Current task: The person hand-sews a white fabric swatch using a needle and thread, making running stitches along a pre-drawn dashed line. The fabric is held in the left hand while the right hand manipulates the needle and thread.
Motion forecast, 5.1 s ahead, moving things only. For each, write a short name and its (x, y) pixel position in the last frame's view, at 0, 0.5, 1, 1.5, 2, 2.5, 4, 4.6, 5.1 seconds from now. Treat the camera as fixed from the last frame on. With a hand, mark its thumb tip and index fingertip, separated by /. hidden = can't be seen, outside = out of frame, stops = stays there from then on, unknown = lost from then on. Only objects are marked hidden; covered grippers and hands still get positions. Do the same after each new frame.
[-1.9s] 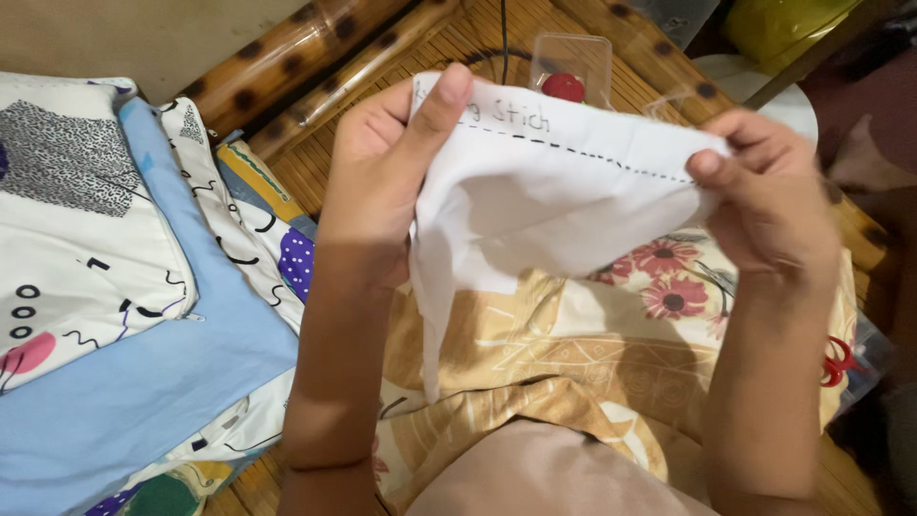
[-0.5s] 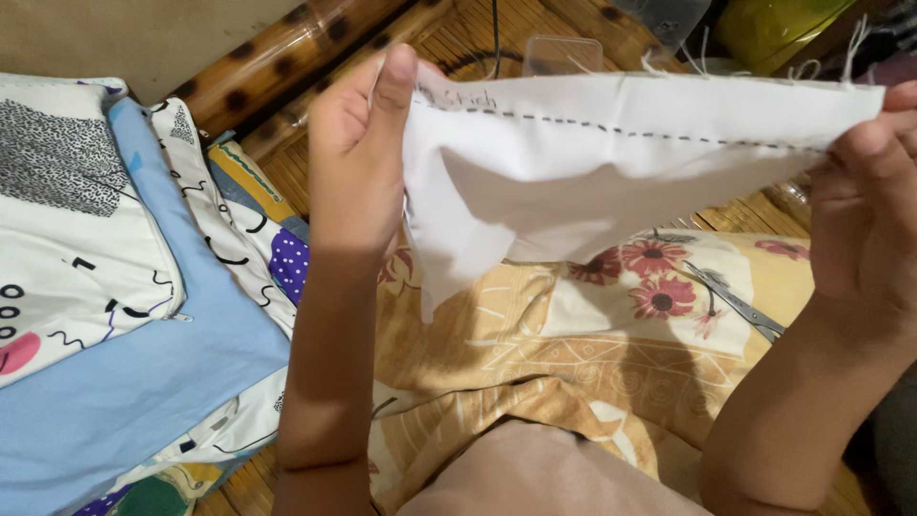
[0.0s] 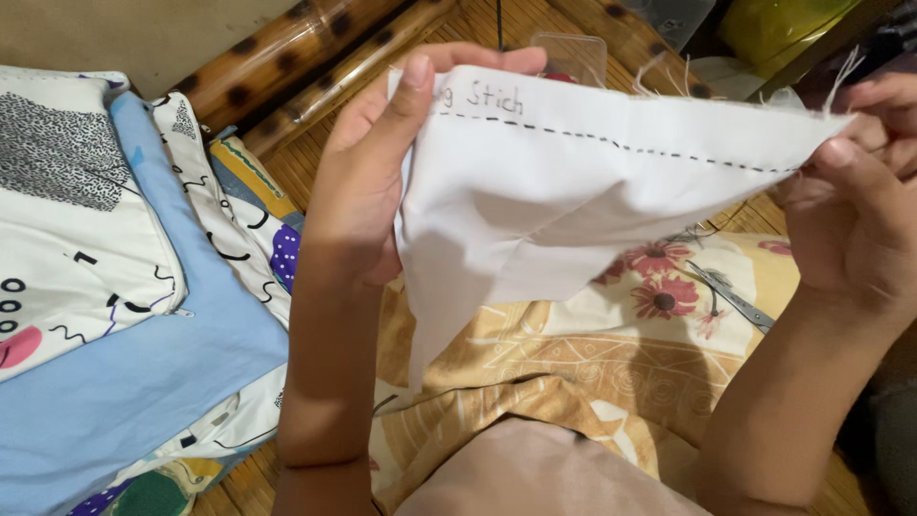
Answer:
white fabric swatch: (573, 186) (537, 193) (585, 279) (610, 293) (595, 229) (591, 253) (610, 246) (610, 255) (641, 262)
sewing needle with thread: hidden hidden hidden (667, 158) (747, 81) hidden hidden hidden hidden
left hand: (416, 48)/(490, 63) (434, 63)/(503, 41) (609, 208)/(657, 181) (655, 229)/(721, 213) (600, 172)/(643, 142) (605, 145)/(619, 127) (623, 114)/(625, 106) (651, 110)/(651, 112) (654, 129)/(669, 120)
right hand: (825, 163)/(849, 136) (770, 215)/(759, 171) (758, 126)/(663, 171) (683, 127)/(625, 163) (738, 106)/(711, 97) (619, 204)/(606, 172) (649, 216)/(642, 202) (650, 224)/(643, 205) (665, 232)/(665, 222)

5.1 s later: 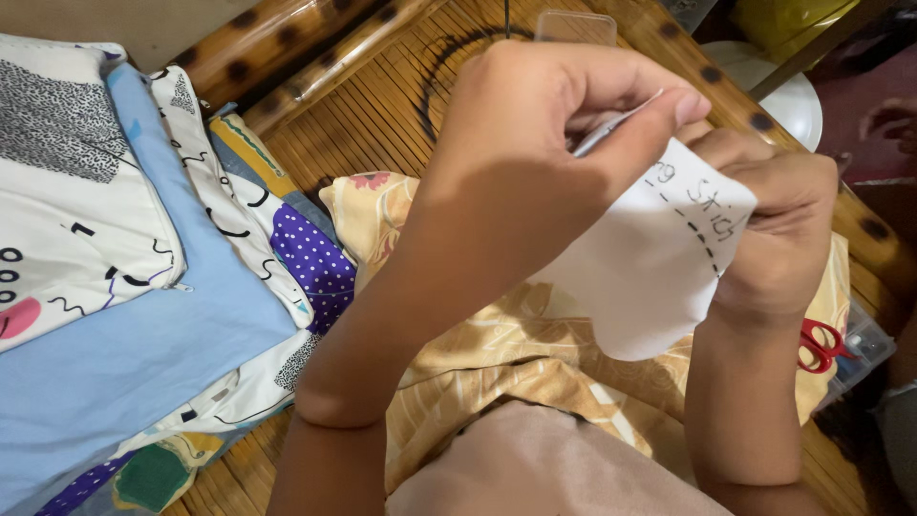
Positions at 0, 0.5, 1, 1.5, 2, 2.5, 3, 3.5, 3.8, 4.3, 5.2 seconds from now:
white fabric swatch: (652, 251) (637, 247) (626, 230) (625, 225) (629, 226) (631, 226) (625, 226) (627, 227) (641, 227) (676, 255) (669, 250)
left hand: (676, 109)/(691, 101) (709, 184)/(672, 176) (707, 145)/(684, 152) (699, 120)/(679, 147) (698, 120)/(678, 151) (708, 117)/(684, 148) (695, 120)/(677, 155) (690, 118)/(672, 145) (702, 125)/(676, 150) (695, 230)/(693, 187) (676, 230)/(690, 174)
right hand: (676, 221)/(677, 210) (691, 208)/(686, 199) (680, 193)/(675, 179) (680, 202)/(672, 186) (685, 200)/(679, 180) (688, 202)/(681, 184) (679, 204)/(669, 180) (680, 202)/(673, 185) (682, 198)/(675, 180) (704, 215)/(710, 199) (706, 212)/(707, 200)

